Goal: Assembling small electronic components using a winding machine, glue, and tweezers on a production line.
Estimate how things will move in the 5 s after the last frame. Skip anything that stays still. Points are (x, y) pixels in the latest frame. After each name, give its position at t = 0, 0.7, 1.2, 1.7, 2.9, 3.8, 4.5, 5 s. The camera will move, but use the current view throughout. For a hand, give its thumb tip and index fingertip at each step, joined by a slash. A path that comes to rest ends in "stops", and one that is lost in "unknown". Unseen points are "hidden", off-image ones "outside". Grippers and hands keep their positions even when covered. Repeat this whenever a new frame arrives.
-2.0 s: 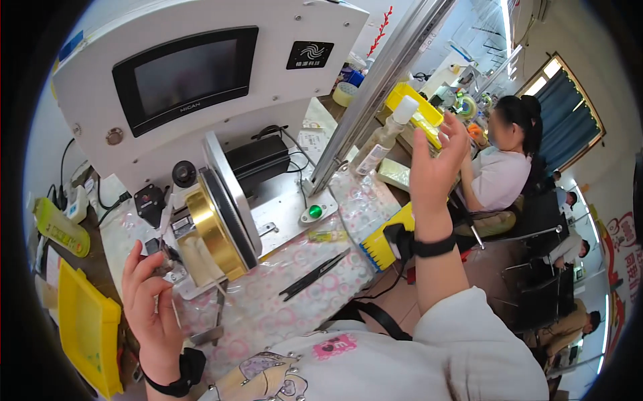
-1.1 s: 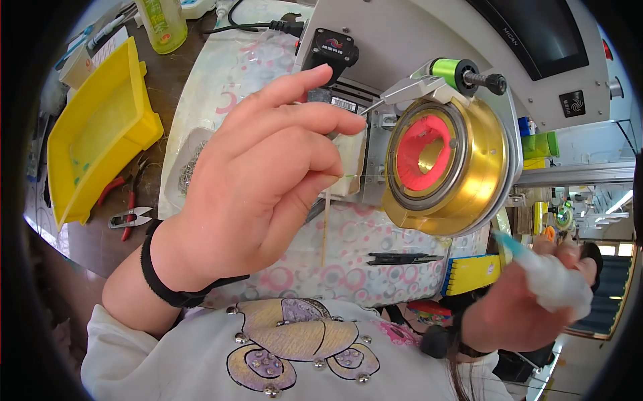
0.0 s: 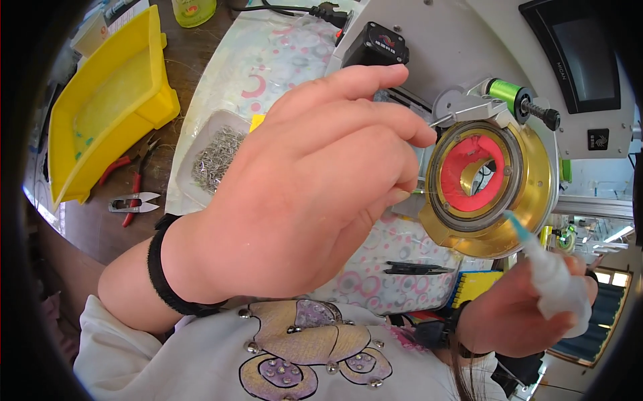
small white glue bottle with teal nozzle: (555, 284) (592, 250) (578, 216) hidden hidden hidden hidden hidden
black utility knife: (417, 269) (417, 269) (417, 269) (422, 270) (552, 268) (524, 264) stops
left hand: (376, 182)/(393, 181) (333, 155)/(315, 176) (348, 148)/(336, 159) (355, 160)/(375, 168) (366, 173)/(372, 185) (375, 175)/(377, 184) (383, 173)/(381, 182) (386, 169)/(396, 183)
right hand: (570, 339)/(577, 284) (595, 242)/(594, 241) (576, 210)/(577, 209) (433, 283)/(431, 264) (498, 279)/(534, 250) (479, 282)/(520, 256) (495, 279)/(528, 251) (523, 286)/(549, 268)

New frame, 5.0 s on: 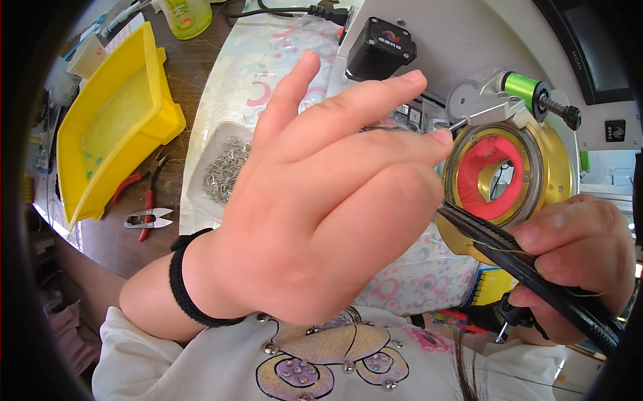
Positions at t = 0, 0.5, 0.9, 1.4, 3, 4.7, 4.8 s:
black utility knife: (532, 278) (560, 271) (465, 296) (453, 287) stops
left hand: (380, 182)/(391, 199) (337, 189)/(357, 199) (356, 183)/(375, 192) (368, 184)/(384, 190) (384, 197)/(410, 185) (384, 228)/(386, 210) (393, 228)/(395, 207)
right hand: (534, 298)/(562, 282) (591, 301)/(603, 291) (473, 301)/(474, 293) (478, 297)/(495, 300) (458, 210)/(487, 184) (467, 224)/(496, 195) (466, 223)/(496, 194)

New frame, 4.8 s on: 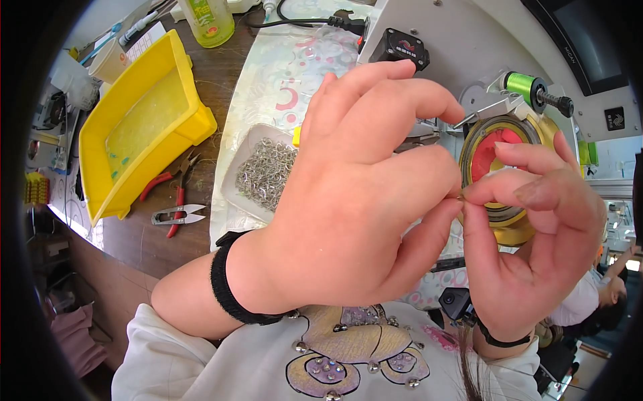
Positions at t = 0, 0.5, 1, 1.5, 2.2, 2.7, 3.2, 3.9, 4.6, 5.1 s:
left hand: (433, 209)/(436, 189) (432, 202)/(430, 189) (440, 210)/(442, 191) (446, 205)/(460, 193) (422, 195)/(443, 192) (437, 206)/(442, 191) (434, 214)/(447, 197) (422, 200)/(437, 191) (425, 204)/(445, 188) (464, 154)/(475, 151)
right hand: (491, 204)/(515, 170) (488, 207)/(505, 189) (488, 209)/(523, 214) (481, 206)/(518, 234) (489, 204)/(522, 230) (491, 202)/(521, 232) (487, 214)/(528, 238) (473, 201)/(504, 187) (497, 211)/(512, 183) (547, 177)/(549, 161)

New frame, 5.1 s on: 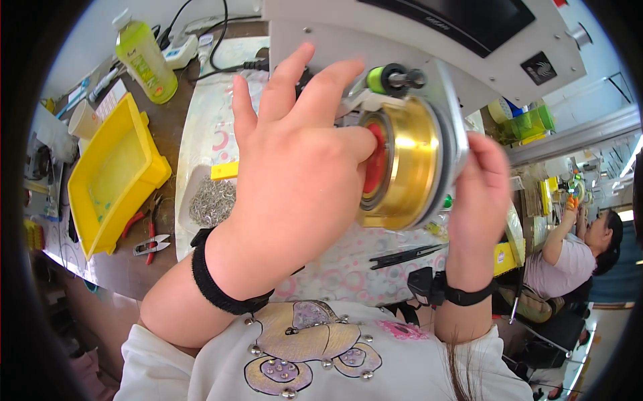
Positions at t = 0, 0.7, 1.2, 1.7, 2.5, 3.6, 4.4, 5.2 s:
tiny metal component wound with green thread: hidden hidden (470, 296) (492, 317) (492, 314) (496, 333) (484, 329) (472, 304)
left hand: (340, 155)/(349, 150) (339, 155)/(352, 141) (431, 298)/(463, 294) (462, 322)/(482, 322) (459, 318)/(486, 316) (457, 325)/(495, 326) (466, 333)/(480, 324) (444, 316)/(458, 311)
right hand: (456, 153)/(455, 137) (424, 168)/(418, 162) (468, 293)/(483, 292) (474, 315)/(490, 311) (472, 319)/(494, 307) (488, 330)/(508, 322) (477, 342)/(486, 324) (475, 297)/(485, 295)

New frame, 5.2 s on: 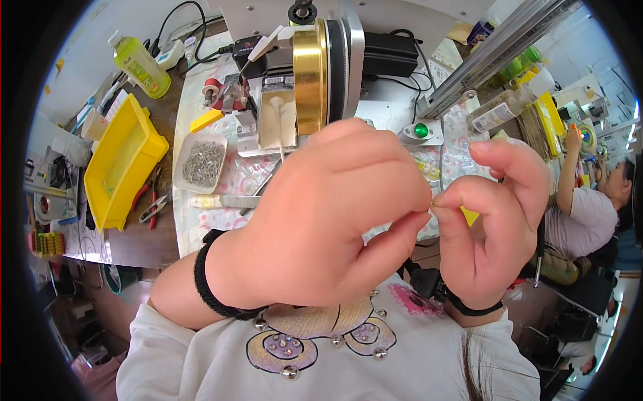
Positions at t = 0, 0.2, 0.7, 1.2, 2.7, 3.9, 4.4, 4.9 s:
black utility knife: (446, 191) (446, 191) (446, 191) (446, 191) (446, 191) (413, 187) (462, 202) (461, 168)
tiny metal component wound with green thread: (432, 206) (418, 213) (421, 216) (443, 230) (424, 183) (503, 175) (517, 203) (509, 226)
left hand: (396, 222)/(407, 209) (368, 215)/(393, 210) (379, 218)/(399, 212) (383, 226)/(405, 215) (388, 194)/(401, 187) (385, 205)/(395, 194) (419, 227)/(447, 185) (417, 183)/(441, 145)
right hand: (437, 199)/(451, 197) (418, 214)/(434, 203) (456, 250)/(483, 173) (450, 233)/(455, 215) (421, 192)/(430, 178) (507, 180)/(504, 173) (524, 207)/(518, 201) (514, 241)/(514, 235)

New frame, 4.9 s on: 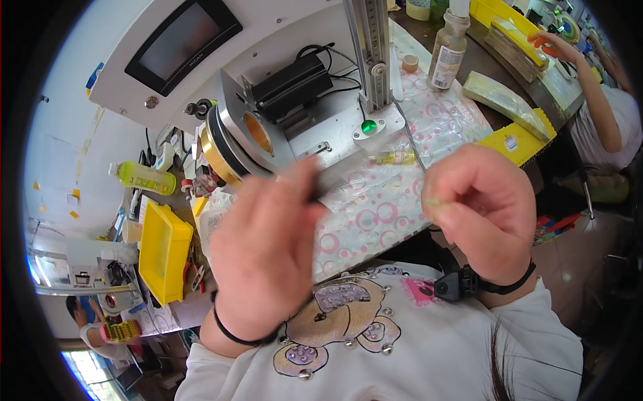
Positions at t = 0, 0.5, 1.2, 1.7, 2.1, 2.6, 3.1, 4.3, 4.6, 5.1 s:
black utility knife: (337, 172) (382, 213) (353, 203) (319, 214) stops
tiny metal component wound with green thread: (430, 204) (428, 189) (425, 171) (331, 196) (309, 196) (308, 194) (302, 188) hidden hidden hidden
left hand: (312, 203)/(309, 163) (347, 233)/(349, 184) (343, 218)/(338, 202) (302, 204)/(305, 189) (293, 205)/(290, 196) (290, 213)/(295, 215) (271, 192)/(282, 184) (218, 218)/(217, 215) (182, 201)/(181, 200) (193, 182)/(188, 184)
right hand: (445, 219)/(445, 211) (445, 201)/(444, 198) (429, 190)/(424, 180) (339, 204)/(340, 202) (321, 203)/(320, 199) (316, 197)/(315, 197) (309, 195)/(309, 191) (367, 198)/(354, 180) (299, 241)/(277, 215) (208, 191)/(216, 195)

